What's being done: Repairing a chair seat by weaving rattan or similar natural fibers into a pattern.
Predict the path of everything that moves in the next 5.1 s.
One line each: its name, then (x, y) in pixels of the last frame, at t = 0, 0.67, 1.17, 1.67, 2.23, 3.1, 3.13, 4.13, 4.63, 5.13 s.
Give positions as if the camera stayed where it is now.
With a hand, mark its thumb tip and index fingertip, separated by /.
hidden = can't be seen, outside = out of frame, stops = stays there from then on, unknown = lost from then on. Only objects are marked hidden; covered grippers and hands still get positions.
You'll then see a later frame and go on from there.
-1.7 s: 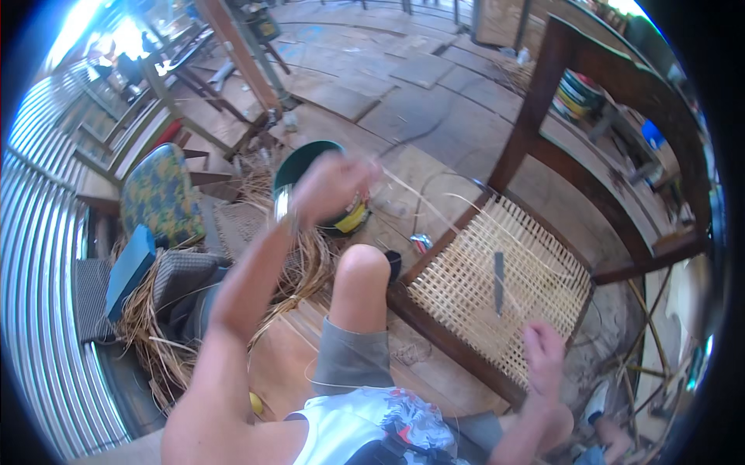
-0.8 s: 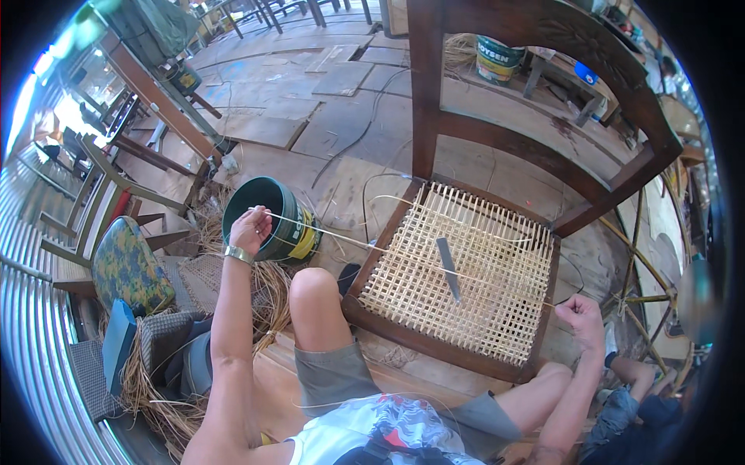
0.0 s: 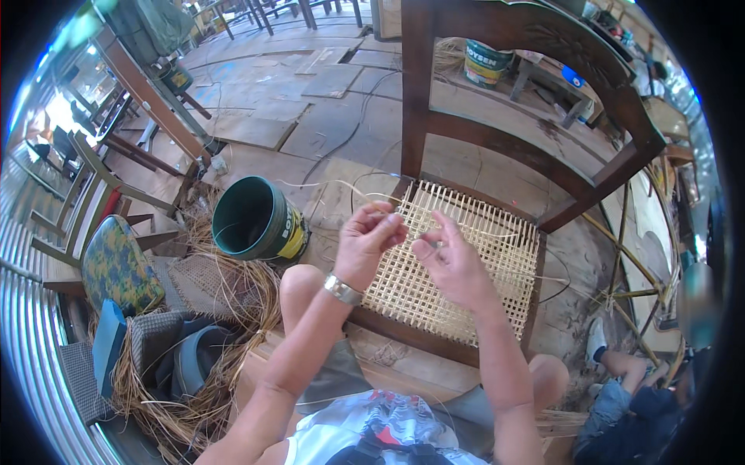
long thin rattan strand: (417, 239) (376, 225) (355, 223) (372, 226) (389, 229) (498, 354) (488, 352) (454, 375) (400, 347) (405, 264)
left hand: (386, 218)/(384, 207) (241, 176)/(237, 174) (219, 173)/(220, 172) (189, 118)/(184, 121) (214, 346)/(218, 350) (407, 290)/(415, 284) (399, 281)/(407, 275) (387, 328)/(388, 329) (381, 334)/(381, 331) (363, 184)/(363, 186)
right hand: (428, 244)/(435, 226) (599, 325)/(602, 326) (605, 330)/(610, 330) (601, 324)/(601, 328) (578, 306)/(565, 308) (536, 427)/(546, 420) (550, 433)/(554, 429) (598, 407)/(609, 400) (408, 294)/(442, 261) (444, 349)/(444, 348)

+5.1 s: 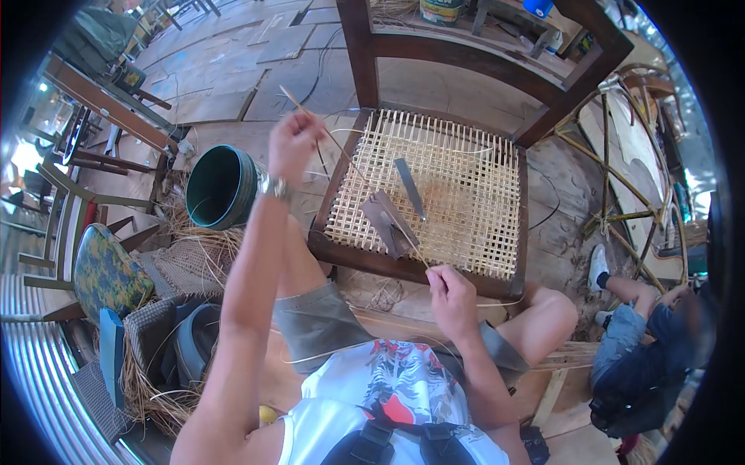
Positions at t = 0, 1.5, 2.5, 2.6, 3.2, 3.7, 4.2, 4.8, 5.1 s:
long thin rattan strand: (372, 189) (391, 214) (422, 269) (419, 269) (392, 236) (394, 238) (406, 237) (436, 297) (430, 298)
flat metal knife: (410, 188) (410, 188) (410, 188) (410, 188) (408, 191) (382, 142) (374, 221) (370, 215) (372, 215)
left hand: (316, 120)/(317, 122) (361, 171)/(363, 176) (381, 212)/(362, 191) (386, 217)/(362, 188) (405, 187)/(415, 172) (385, 149)/(378, 145) (375, 219)/(369, 224) (370, 221)/(360, 224) (370, 219)/(363, 221)
right hand: (432, 275)/(433, 274) (423, 251)/(422, 248) (431, 284)/(430, 289) (428, 286)/(428, 287) (400, 250)/(402, 252) (403, 247)/(402, 255) (411, 240)/(414, 248) (480, 373)/(481, 379) (524, 322)/(546, 286)

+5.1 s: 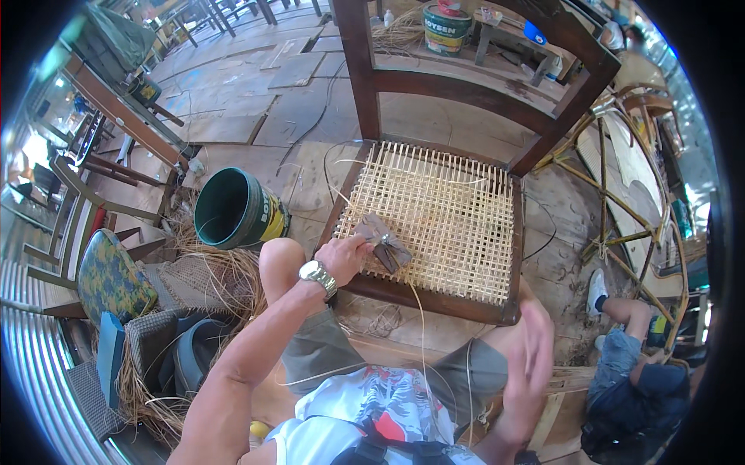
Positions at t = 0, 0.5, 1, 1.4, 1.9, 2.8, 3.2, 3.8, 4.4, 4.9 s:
long thin rattan strand: (421, 320) (406, 275) (429, 304) (394, 254) (418, 305) (417, 296) (426, 307) (407, 271) (421, 306) (432, 310)
right hand: (511, 342)/(534, 308) (411, 282)/(415, 292) (458, 277)/(461, 260) (397, 261)/(404, 272) (454, 368)/(463, 376) (434, 322)/(437, 333) (494, 321)/(499, 298) (412, 281)/(414, 291) (497, 301)/(485, 288) (454, 337)/(456, 344)

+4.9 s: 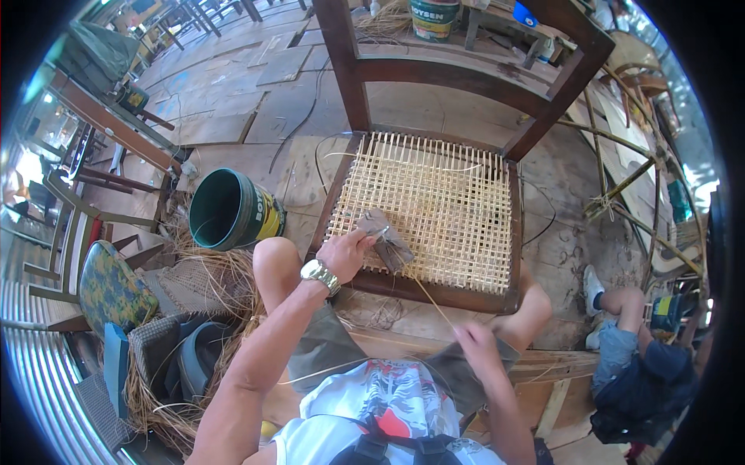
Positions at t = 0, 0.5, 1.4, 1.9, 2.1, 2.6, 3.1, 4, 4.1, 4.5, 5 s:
long thin rattan strand: (434, 302) (469, 316) (398, 251) (398, 248) (396, 232) (448, 231) (418, 229) (397, 235) (387, 233) (387, 226) (368, 194)
flat metal knife: (372, 236) (381, 238) (288, 160) (214, 106) (330, 231) (372, 239) (362, 226) (361, 259) (360, 263) (340, 195) (320, 139)
left hand: (372, 237)/(363, 243) (383, 242)/(393, 228) (303, 165)/(306, 172) (231, 98)/(221, 110) (339, 238)/(337, 225) (364, 244)/(377, 227) (349, 222)/(349, 217) (326, 221)/(327, 227) (377, 265)/(380, 267) (361, 193)/(358, 192) (324, 139)/(318, 142)
right hand: (458, 329)/(460, 337) (510, 346)/(506, 346) (489, 331)/(488, 336) (489, 325)/(487, 330) (450, 278)/(449, 281) (475, 261)/(472, 258) (451, 267)/(447, 267) (416, 261)/(417, 267) (407, 255)/(407, 264) (419, 251)/(420, 253) (439, 266)/(440, 264)

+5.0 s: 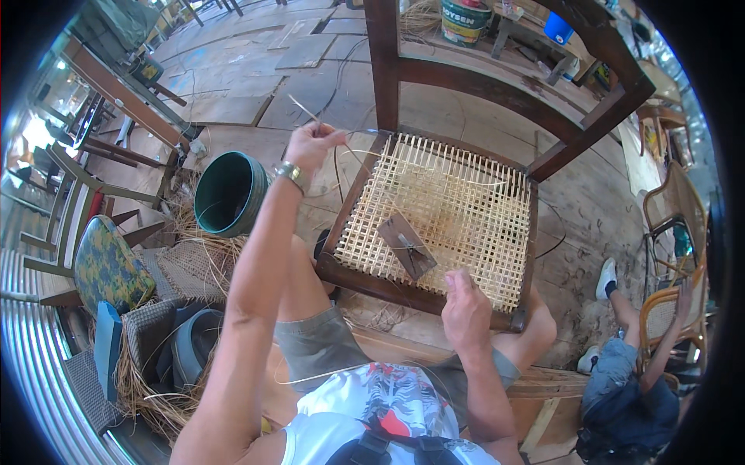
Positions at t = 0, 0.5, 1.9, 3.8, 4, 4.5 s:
long thin rattan strand: (390, 200) (375, 199) (407, 241) (416, 265) (450, 329) (427, 261)
flat metal knife: (340, 134) (302, 118) (370, 232) (391, 245) stops
left hand: (343, 135)/(337, 137) (320, 121)/(314, 123) (355, 239)/(351, 232) (388, 247)/(379, 250) stops
right hand: (453, 279)/(454, 278) (441, 290)/(442, 284) (419, 266)/(425, 269) (428, 279)/(432, 289) (491, 392)/(492, 400) (429, 268)/(436, 262)

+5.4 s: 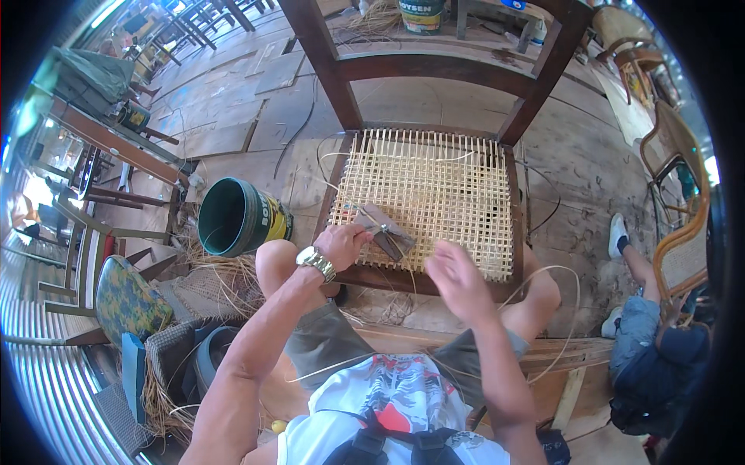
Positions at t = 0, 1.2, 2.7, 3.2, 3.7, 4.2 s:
long thin rattan strand: (414, 287) (396, 245) (543, 298) (533, 253) (556, 288) (558, 230)
flat metal knife: (370, 234) (373, 231) (379, 221) (230, 331) hidden hidden
wooden block with sizing blades: (385, 232) (385, 232) (385, 232) (385, 232) (385, 239) (234, 269)
left hand: (372, 234)/(362, 239) (372, 233)/(364, 237) (372, 230)/(378, 218) (233, 327)/(232, 327) (363, 247)/(389, 198) (238, 304)/(221, 272)
right hand: (429, 262)/(438, 244) (404, 255)/(414, 260) (542, 335)/(540, 336) (537, 284)/(534, 281) (553, 328)/(550, 327) (572, 276)/(568, 270)

